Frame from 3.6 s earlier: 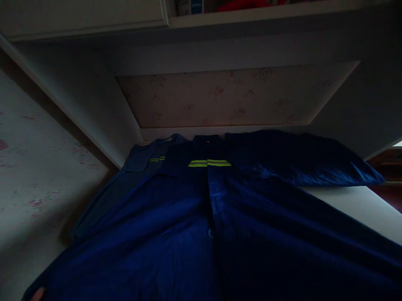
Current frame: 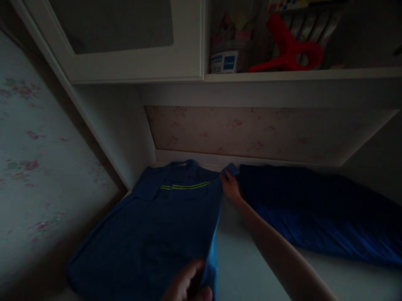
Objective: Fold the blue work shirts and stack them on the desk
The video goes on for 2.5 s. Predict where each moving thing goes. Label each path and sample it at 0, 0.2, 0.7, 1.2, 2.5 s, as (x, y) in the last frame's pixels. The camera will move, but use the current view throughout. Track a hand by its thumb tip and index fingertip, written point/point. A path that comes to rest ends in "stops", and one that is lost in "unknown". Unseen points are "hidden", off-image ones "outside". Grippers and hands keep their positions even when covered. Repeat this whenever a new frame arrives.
light blue work shirt with thin yellow stripes: (157, 234) (182, 240) (223, 244) (218, 242) (207, 220)
right hand: (221, 174)/(223, 167) (237, 162)/(239, 154) (282, 202)/(292, 197) (284, 202)/(290, 198) (287, 188)/(291, 185)

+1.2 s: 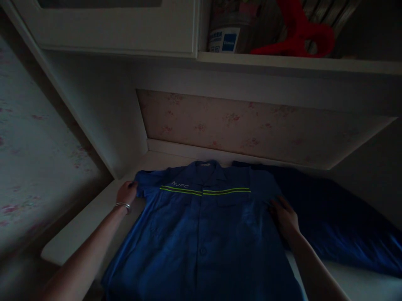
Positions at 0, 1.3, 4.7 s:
light blue work shirt with thin yellow stripes: (202, 234) (194, 217) (191, 220)
left hand: (138, 183)/(138, 184) (164, 174)/(162, 168) (123, 180)/(128, 170)
right hand: (270, 200)/(277, 197) (276, 187)/(280, 184) (258, 179)/(254, 170)

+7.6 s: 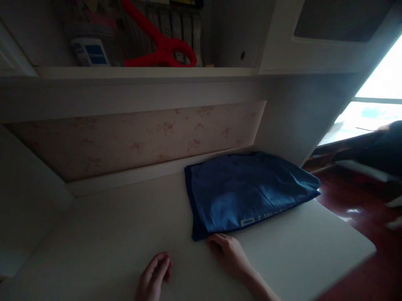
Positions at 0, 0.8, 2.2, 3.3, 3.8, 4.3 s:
light blue work shirt with thin yellow stripes: (248, 191) (248, 191) (156, 287) (125, 296) (115, 300) hidden
left hand: (168, 257)/(170, 256) (187, 216)/(186, 215) outside (65, 240)/(72, 238) (108, 224)/(107, 214) (119, 219)/(116, 211)
right hand: (212, 243)/(207, 246) (257, 184)/(257, 180) (241, 290)/(249, 295) (183, 218)/(186, 210) outside unknown

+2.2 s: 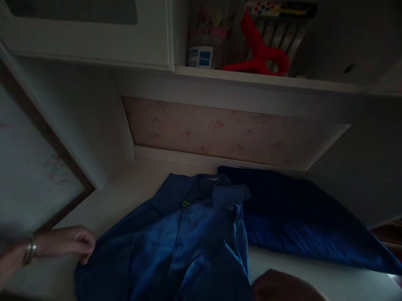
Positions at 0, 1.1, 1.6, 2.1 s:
light blue work shirt with thin yellow stripes: (179, 247) (154, 239) (149, 238) hidden
left hand: (104, 225)/(89, 239) (130, 182)/(131, 182) (156, 184)/(155, 177) (161, 184)/(159, 177)
right hand: (256, 297)/outside (213, 207)/(216, 202) outside/(159, 299) unknown

